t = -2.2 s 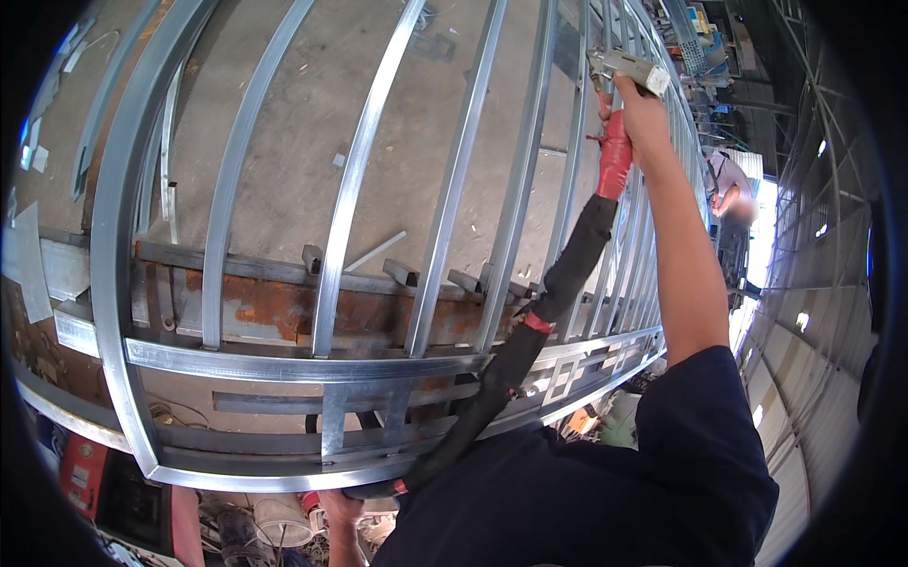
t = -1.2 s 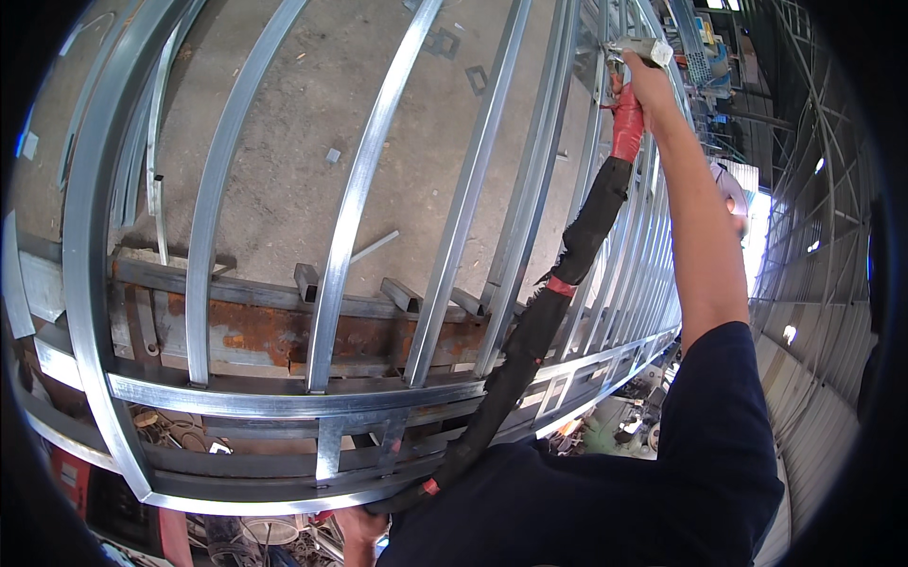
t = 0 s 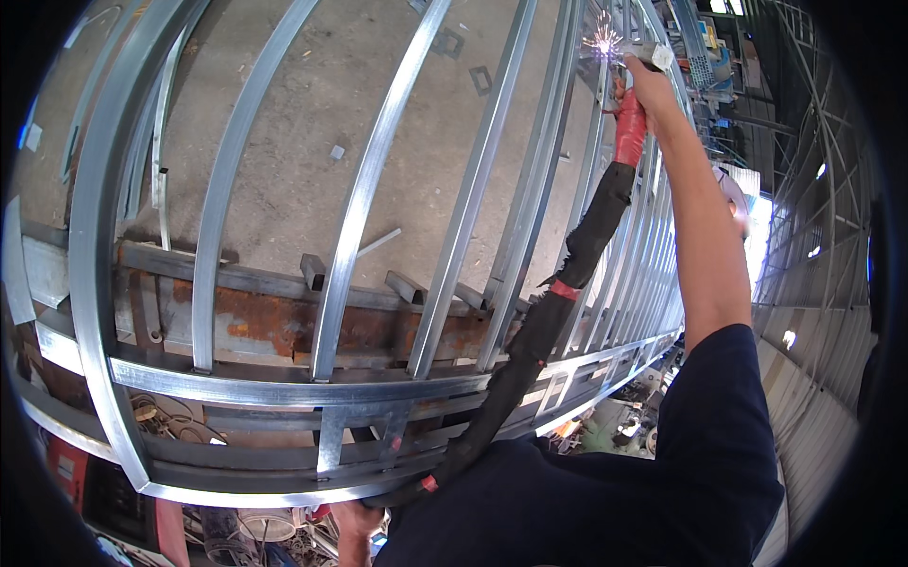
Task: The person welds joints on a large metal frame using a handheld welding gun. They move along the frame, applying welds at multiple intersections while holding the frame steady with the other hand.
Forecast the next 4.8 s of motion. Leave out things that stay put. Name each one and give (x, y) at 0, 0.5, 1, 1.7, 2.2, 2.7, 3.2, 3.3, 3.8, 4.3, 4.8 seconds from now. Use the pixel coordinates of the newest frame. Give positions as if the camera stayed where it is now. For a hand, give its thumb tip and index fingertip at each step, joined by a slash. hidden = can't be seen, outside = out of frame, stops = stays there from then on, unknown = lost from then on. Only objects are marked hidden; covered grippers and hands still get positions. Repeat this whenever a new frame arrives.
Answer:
handheld welding gun: (644, 60) (698, 109) (717, 210) (671, 192) (660, 170) (663, 171) (665, 175) (666, 176) (657, 211) stops
black-sleeved welding cable with red tape: (559, 296) (547, 323) (543, 338) (490, 300) (469, 289) (469, 292) (467, 296) (468, 297) (483, 348) (476, 344) (471, 345)
left hand: (376, 492)/(363, 474) (357, 492)/(348, 486) (375, 491)/(363, 493) (430, 486)/(412, 486) (442, 483)/(426, 483) (442, 484)/(428, 484) (440, 488)/(427, 486) (439, 489)/(427, 488) (429, 498)/(420, 495) (424, 494)/(413, 491) (408, 494)/(397, 491)
right hand: (625, 55)/(622, 67) (688, 103)/(672, 113) (717, 210)/(699, 206) (676, 193)/(659, 188) (665, 173)/(646, 168) (666, 173)/(649, 170) (667, 176)/(652, 175) (669, 178)/(653, 176) (661, 218)/(641, 212) stops

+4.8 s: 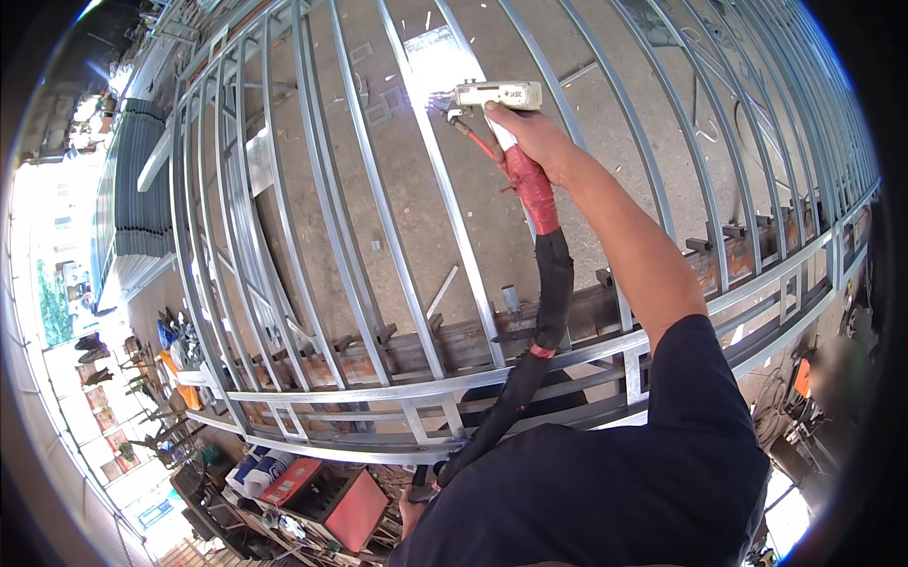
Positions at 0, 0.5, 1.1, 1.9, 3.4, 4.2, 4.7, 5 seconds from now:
handheld welding gun: (494, 98) (505, 91) (467, 21) (455, 22) (482, 81) (494, 72) stops
black-sleeved welding cable with red tape: (542, 352) (560, 350) (573, 284) (572, 278) (560, 356) (537, 357) (532, 362) (535, 366)
left hand: (428, 493)/(420, 488) (426, 485)/(422, 481) (429, 472)/(420, 477) (435, 479)/(425, 481) (412, 468)/(401, 466) (407, 463)/(399, 466) stops
right hand: (486, 107)/(482, 120) (496, 100)/(497, 113) (450, 33)/(472, 47) (446, 37)/(471, 49) (470, 99)/(500, 113) (474, 100)/(518, 90) (479, 104)/(520, 94) (479, 107)/(518, 97)

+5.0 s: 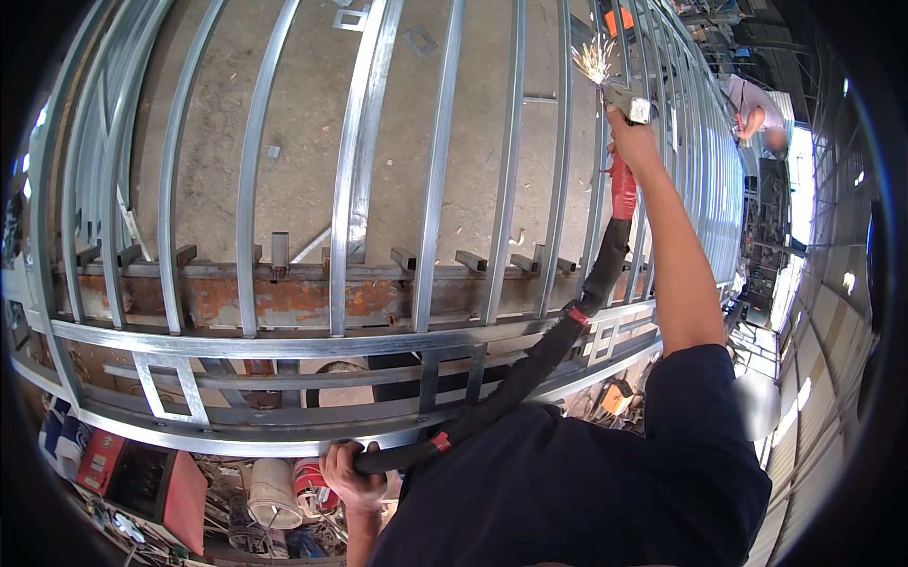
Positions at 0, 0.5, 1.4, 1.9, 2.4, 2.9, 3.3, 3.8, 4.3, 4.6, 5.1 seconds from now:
handheld welding gun: (627, 103) (689, 138) (694, 161) (676, 131) (675, 130) (677, 131) (681, 136) (679, 168) stops
black-sleeved welding cable with red tape: (577, 319) (578, 330) (562, 284) (549, 266) (548, 271) (556, 274) (556, 278) (561, 316) (558, 314) (561, 315) (568, 317)
left hand: (373, 446)/(362, 451) (365, 442)/(352, 445) (484, 440)/(469, 439) (531, 426)/(510, 427) (545, 424)/(529, 430) (552, 417)/(538, 423) (545, 415)/(532, 423) (513, 414)/(502, 419) stops
right hand: (606, 108)/(614, 119) (679, 142)/(670, 145) (698, 163)/(683, 162) (679, 132)/(663, 132) (678, 132)/(662, 131) (681, 134)/(664, 129) (684, 140)/(668, 137) (683, 175)/(667, 171) stops

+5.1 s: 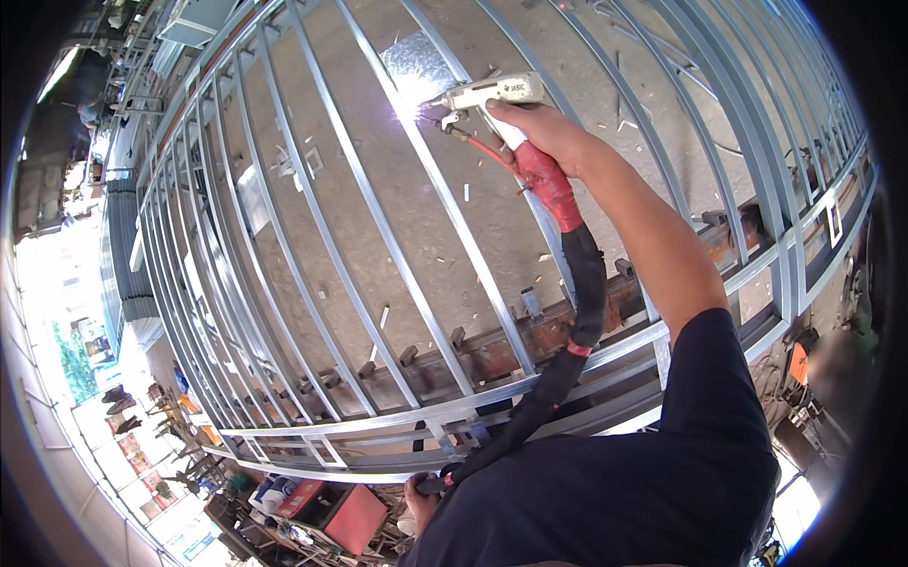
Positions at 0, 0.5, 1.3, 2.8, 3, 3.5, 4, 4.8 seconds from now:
handheld welding gun: (490, 96) (491, 46) (441, 22) (449, 53) (476, 74) (489, 70) (478, 81) (440, 108)
black-sleeved welding cable with red tape: (579, 350) (585, 322) (583, 278) (592, 331) (585, 356) (575, 358) (573, 358) (571, 370)
left hand: (434, 477)/(425, 477) (440, 476)/(430, 475) (464, 486)/(453, 474) (447, 489)/(437, 476) (441, 489)/(432, 474) (438, 490)/(429, 476) (439, 489)/(431, 477) (433, 484)/(424, 472)
right hand: (487, 107)/(487, 125) (475, 58)/(490, 74) (425, 41)/(458, 45) (433, 78)/(466, 67) (461, 101)/(495, 97) (472, 102)/(518, 92) (468, 107)/(509, 114) (432, 137)/(466, 131)

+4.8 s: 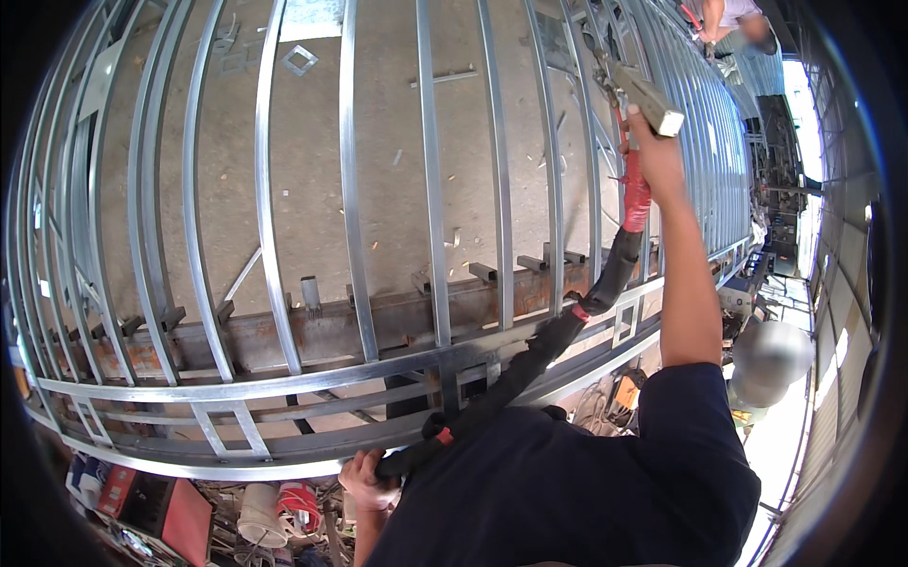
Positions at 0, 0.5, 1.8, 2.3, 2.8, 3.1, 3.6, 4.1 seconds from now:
handheld welding gun: (641, 99) (739, 221) (591, 274) (572, 266) (576, 269) (578, 268) (581, 267) (585, 266)
black-sleeved welding cable with red tape: (577, 315) (571, 356) (683, 340) (672, 323) stops
left hand: (390, 467)/(381, 452) (386, 455)/(382, 448) (412, 439)/(396, 424) (413, 447)/(404, 431) (412, 448)/(402, 431) stops
right hand: (631, 107)/(626, 116) (737, 233)/(704, 220) (612, 285)/(587, 276) (594, 278)/(572, 275) (597, 287)/(567, 275) (599, 288)/(565, 272) (600, 285)/(576, 277) (605, 279)/(582, 273)

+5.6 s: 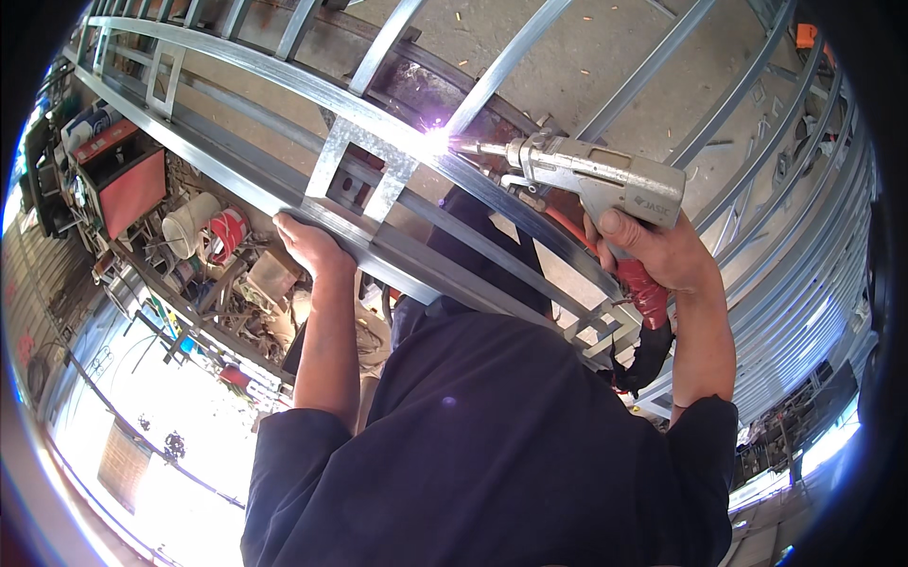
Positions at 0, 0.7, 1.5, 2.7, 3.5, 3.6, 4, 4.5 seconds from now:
handheld welding gun: (599, 176) (653, 237) (655, 243) (683, 283) (677, 285) (678, 286) (682, 290) (690, 293)
black-sleeved welding cable with red tape: (634, 378) (655, 393) (658, 393) (665, 406) (671, 409) stops
left hand: (277, 215)/(295, 198) (273, 211)/(290, 196) (271, 210)/(288, 195) (265, 205)/(283, 191) (260, 201)/(279, 189) stops
right hand: (599, 216)/(583, 188) (662, 275)/(646, 243) (657, 280)/(642, 252) (689, 317)/(677, 278) (679, 320)/(664, 286) (681, 321)/(664, 287) (683, 323)/(666, 289) (693, 327)/(680, 293)

